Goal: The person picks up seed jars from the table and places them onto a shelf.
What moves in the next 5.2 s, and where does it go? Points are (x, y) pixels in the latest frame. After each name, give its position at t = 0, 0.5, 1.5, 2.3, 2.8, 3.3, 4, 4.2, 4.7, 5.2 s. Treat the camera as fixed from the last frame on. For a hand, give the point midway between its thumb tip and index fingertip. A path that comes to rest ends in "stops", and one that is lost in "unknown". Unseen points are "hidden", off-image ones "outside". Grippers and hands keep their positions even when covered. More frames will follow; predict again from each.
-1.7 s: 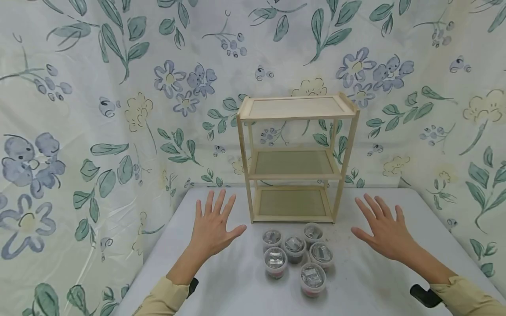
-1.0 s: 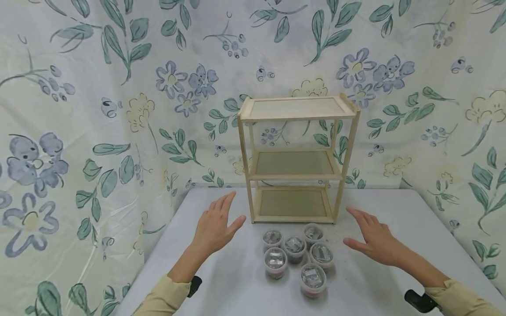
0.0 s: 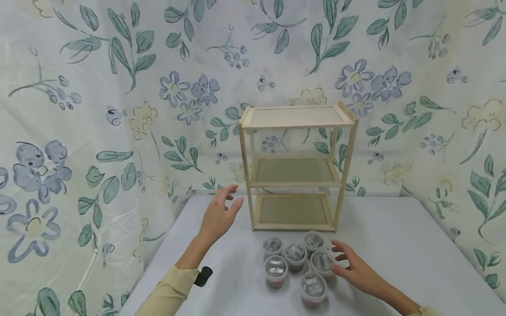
clear seed jar with red label: (322, 265) (322, 265) (322, 265) (323, 263) (323, 262) (325, 261) (331, 252) (334, 241) (343, 211) (352, 164)
left hand: (228, 191) (226, 176) (235, 158) stops
right hand: (317, 250) (318, 255) (314, 261) (311, 260) (310, 259) (310, 259) (319, 249) (321, 239) (331, 209) (340, 163)

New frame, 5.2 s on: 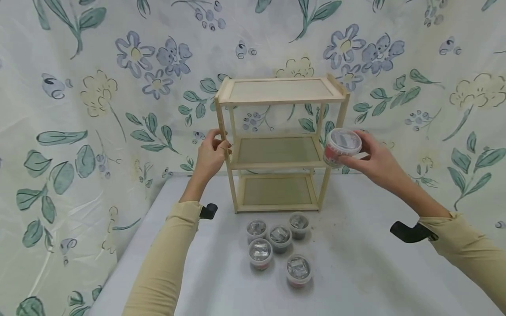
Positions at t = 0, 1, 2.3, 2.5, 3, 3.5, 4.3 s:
clear seed jar with red label: (342, 147) (335, 88) (317, 73) (315, 75) stops
right hand: (328, 146) (322, 87) (304, 71) (303, 73) (305, 73) (306, 72) (319, 66)

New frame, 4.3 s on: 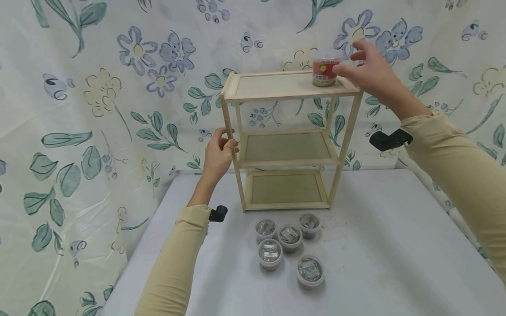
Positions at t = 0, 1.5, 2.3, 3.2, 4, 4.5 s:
right hand: (331, 57) (332, 164) (314, 199) (297, 223) (297, 221) (302, 214)

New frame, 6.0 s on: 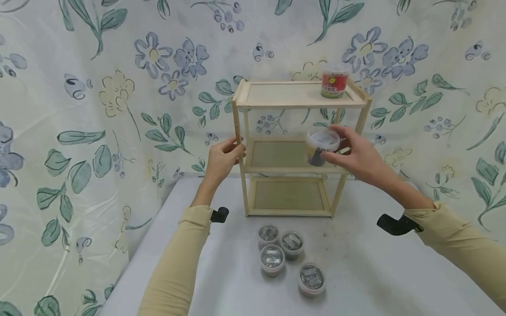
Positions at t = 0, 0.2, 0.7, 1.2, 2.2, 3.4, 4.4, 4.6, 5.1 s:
clear seed jar with black and yellow label: (321, 146) (319, 128) (306, 83) (290, 79) (273, 80) stops
right hand: (312, 141) (309, 124) (298, 76) (280, 70) (264, 70) (270, 70) (298, 84) (300, 88) (315, 102)

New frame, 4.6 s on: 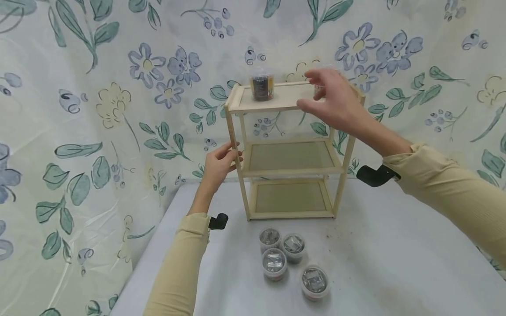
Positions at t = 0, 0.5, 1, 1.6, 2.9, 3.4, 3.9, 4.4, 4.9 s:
clear seed jar with pinkish-red label: (315, 283) (315, 283) (315, 283) (315, 283) (315, 283) (317, 280) (316, 280) (317, 278) (321, 271)
right hand: (289, 89) (305, 102) (313, 144) (318, 198) (305, 274) (302, 276) (301, 276) (301, 274) (306, 267)

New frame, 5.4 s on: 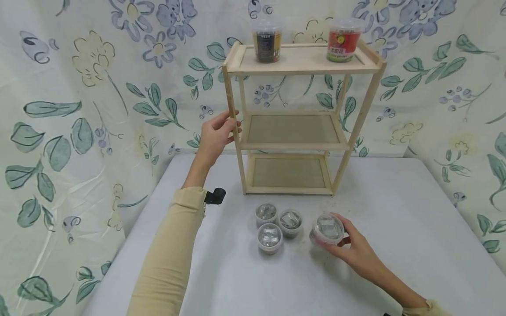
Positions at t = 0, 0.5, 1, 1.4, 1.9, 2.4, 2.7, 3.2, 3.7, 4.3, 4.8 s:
clear seed jar with pinkish-red label: (327, 232) (336, 202) (336, 177) (335, 161) (334, 144) (332, 128) (330, 122) (326, 121) stops
right hand: (313, 228) (321, 199) (322, 174) (321, 158) (320, 142) (319, 127) (315, 120) (312, 119) stops

